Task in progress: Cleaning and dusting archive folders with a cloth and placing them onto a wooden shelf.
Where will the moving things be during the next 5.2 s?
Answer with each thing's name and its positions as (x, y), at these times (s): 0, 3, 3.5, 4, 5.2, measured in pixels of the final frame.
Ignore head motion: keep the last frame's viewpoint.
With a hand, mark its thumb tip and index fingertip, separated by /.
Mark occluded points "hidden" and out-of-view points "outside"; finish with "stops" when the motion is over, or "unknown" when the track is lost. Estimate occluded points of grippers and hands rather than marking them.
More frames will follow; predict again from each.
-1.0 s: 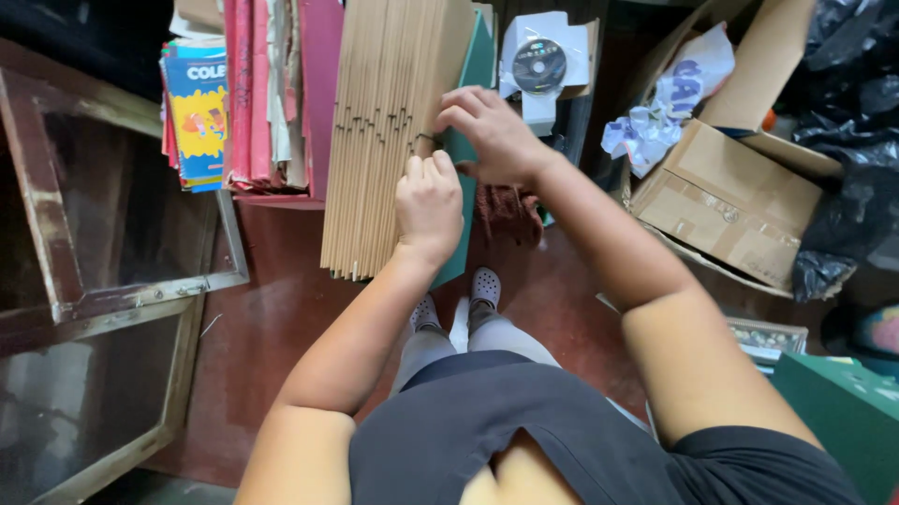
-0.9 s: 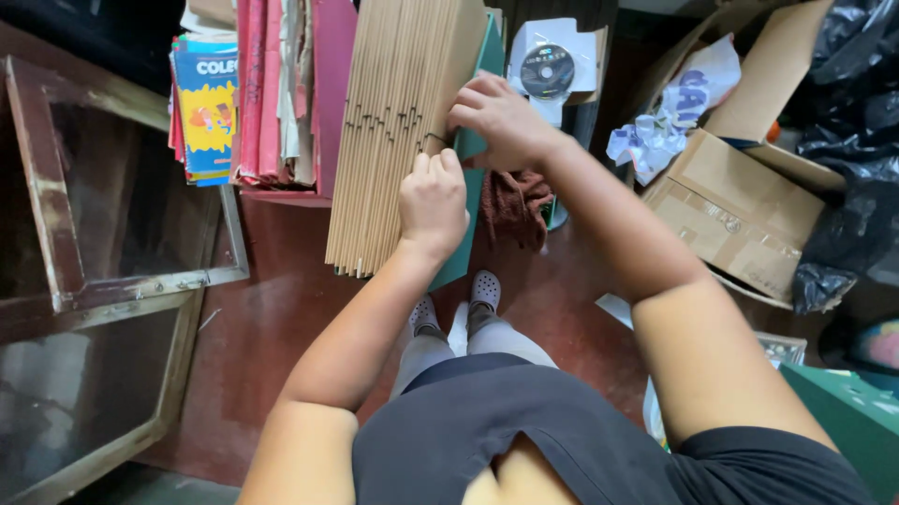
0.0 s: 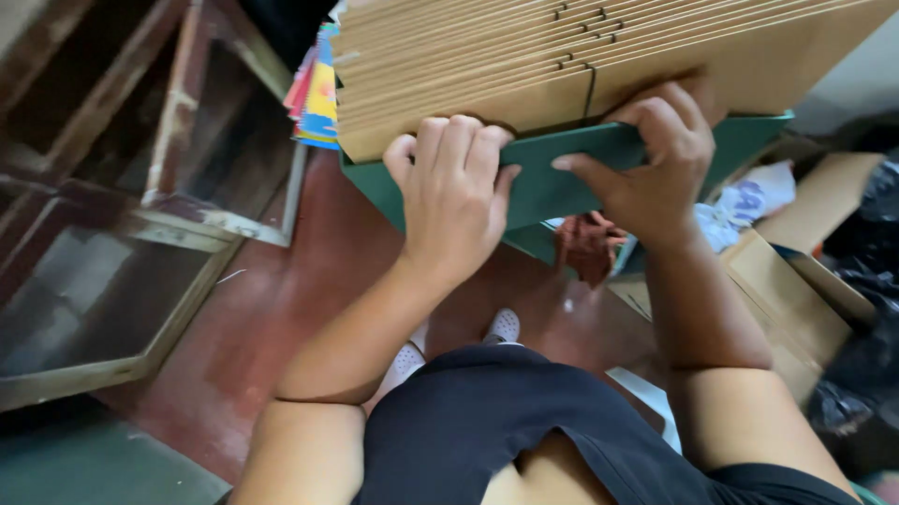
green file box with brown folders: (576, 98) hidden hidden outside outside

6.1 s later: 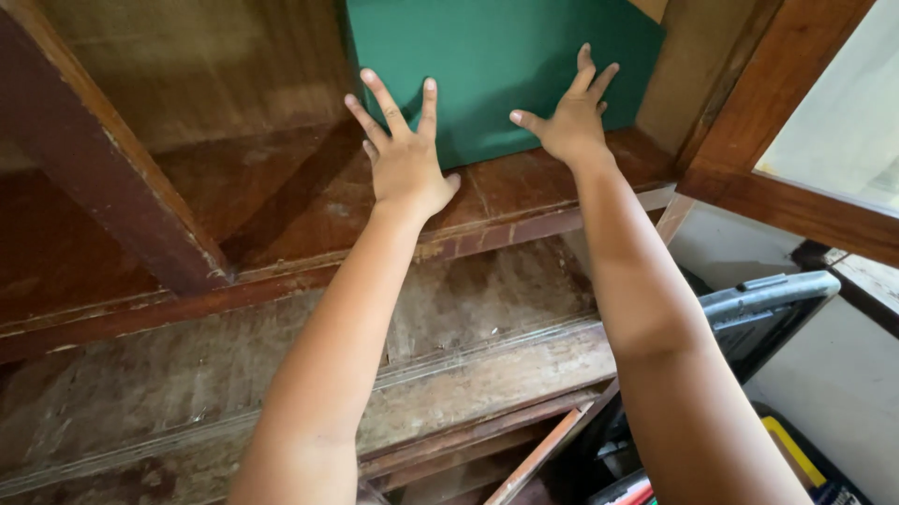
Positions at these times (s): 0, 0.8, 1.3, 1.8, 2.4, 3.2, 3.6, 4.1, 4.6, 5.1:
green file box with brown folders: (492, 70) (505, 72) (447, 158) (447, 158) hidden hidden hidden hidden hidden hidden
left hand: (457, 178)/(428, 82) (466, 167)/(433, 89) (526, 322)/(489, 252) outside/(542, 425) outside unknown
right hand: (516, 114)/(588, 48) (521, 134)/(576, 71) (549, 312)/(585, 248) outside/(654, 489) outside unknown

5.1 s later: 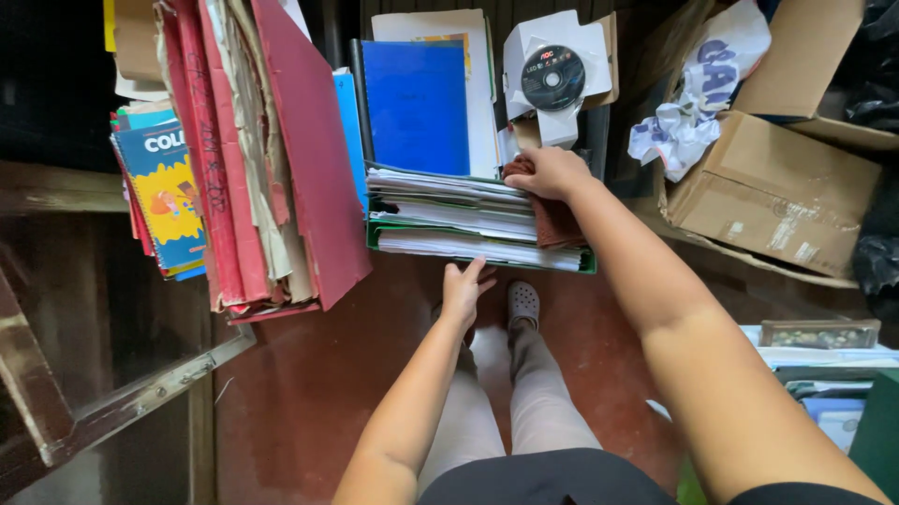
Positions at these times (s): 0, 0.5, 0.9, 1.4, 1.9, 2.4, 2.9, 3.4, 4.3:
green file box with white papers: (478, 222) (476, 231) (478, 271) (463, 235) (463, 168) (434, 148) (437, 160) (438, 174) (434, 151)
brown cloth: (551, 210) (536, 212) (544, 279) (550, 278) (492, 237) (461, 194) (461, 197) (455, 126) (516, 164)
left hand: (483, 258)/(466, 263) (497, 261)/(479, 261) (479, 311)/(467, 301) (447, 282)/(442, 269) (420, 179)/(428, 160) (412, 178)/(409, 164) (423, 184)/(410, 171) (433, 174)/(421, 161) (428, 165)/(435, 163)
right hand: (508, 182)/(519, 164) (497, 189)/(491, 175) (517, 241)/(518, 235) (524, 230)/(524, 218) (500, 182)/(507, 174) (455, 180)/(464, 148) (466, 210)/(451, 171) (448, 114)/(459, 81) (505, 150)/(512, 129)

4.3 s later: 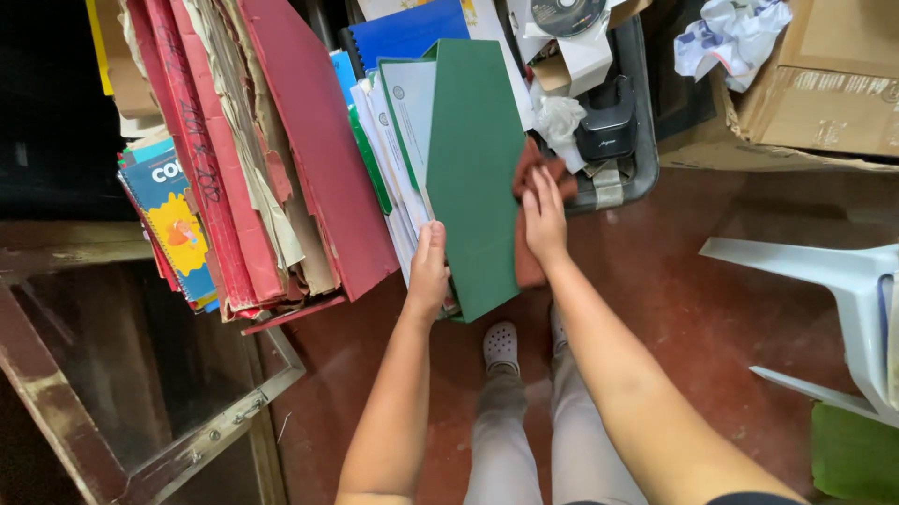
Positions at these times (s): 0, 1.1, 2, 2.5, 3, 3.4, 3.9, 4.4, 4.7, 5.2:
green file box with white papers: (442, 182) (449, 184) (485, 184) (501, 197) (506, 201) (516, 210) (492, 205) (534, 172) (594, 159) (593, 163)
brown cloth: (537, 196) (475, 157) (551, 249) (568, 279) (569, 288) (585, 293) (568, 231) (673, 174) (715, 242) (663, 203)
left hand: (433, 229)/(441, 219) (458, 238)/(431, 217) (554, 278)/(540, 245) (461, 217)/(462, 202) (460, 204)/(464, 201) (478, 211)/(471, 200) (460, 240)/(462, 235) (600, 244)/(629, 204) (686, 238)/(721, 207) (686, 212)/(717, 185)
right hand: (524, 195)/(531, 170) (458, 160)/(457, 129) (531, 261)/(552, 207) (554, 259)/(562, 208) (555, 266)/(566, 218) (563, 274)/(566, 226) (567, 248)/(541, 203) (665, 187)/(696, 156) (712, 260)/(732, 232) (651, 219)/(667, 199)

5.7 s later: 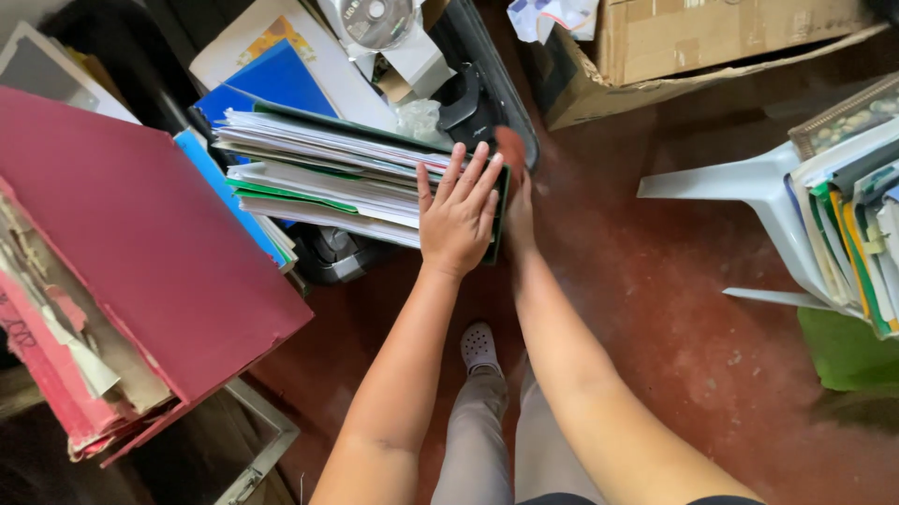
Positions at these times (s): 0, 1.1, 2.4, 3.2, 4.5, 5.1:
green file box with white papers: (365, 180) (369, 202) (381, 217) (388, 287) (406, 230) (393, 223)
brown cloth: (511, 157) (474, 270) (489, 278) (497, 202) (406, 308) (365, 231)
left hand: (495, 190)/(503, 156) (340, 292)/(328, 271) (361, 277)/(346, 261) (384, 327)/(372, 322) (341, 252)/(334, 223) (306, 248)/(313, 234)
right hand: (510, 185)/(514, 165) (478, 249)/(497, 223) (478, 258)/(502, 229) (505, 206)/(488, 193) (397, 323)/(363, 318) (367, 275)/(337, 258)

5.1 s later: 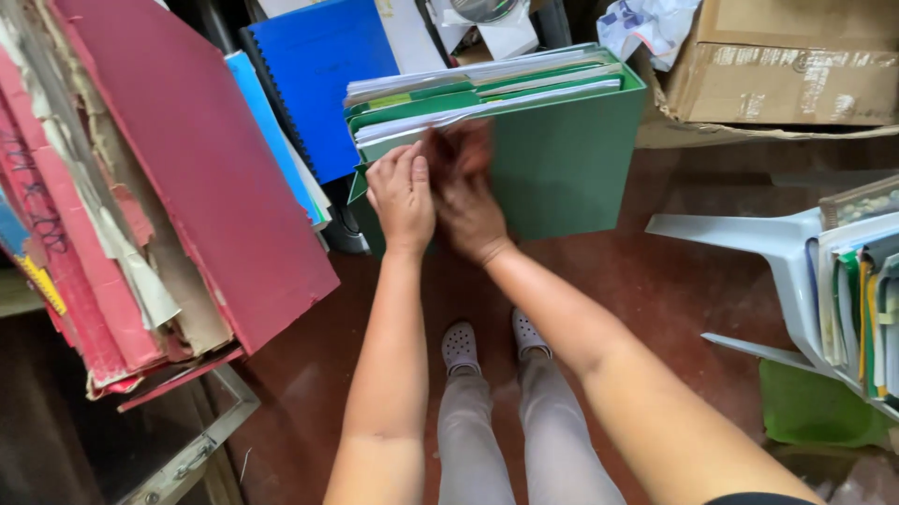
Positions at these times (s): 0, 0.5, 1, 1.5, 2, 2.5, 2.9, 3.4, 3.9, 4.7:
green file box with white papers: (499, 147) (481, 161) (498, 174) (497, 167) (484, 167) (484, 167) (484, 167) (498, 174) (492, 179) (492, 183)
brown cloth: (458, 161) (586, 140) (469, 225) (364, 230) (352, 180) (550, 139) (457, 193) (430, 222) (379, 253) (367, 237)
left hand: (419, 162)/(420, 152) (414, 176)/(415, 161) (379, 219)/(355, 199) (367, 262)/(343, 252) (371, 273)/(350, 260) (415, 274)/(391, 253) (457, 258)/(427, 237) (458, 252)/(415, 240) (391, 281)/(364, 265) (375, 248)/(369, 244)
right hand: (453, 209)/(425, 189) (543, 179)/(563, 133) (487, 262)/(455, 252) (392, 262)/(365, 261) (364, 212)/(325, 197) (536, 174)/(524, 130) (457, 244)/(441, 210) (453, 174)/(466, 152) (466, 223)/(485, 211) (471, 230)/(491, 219)

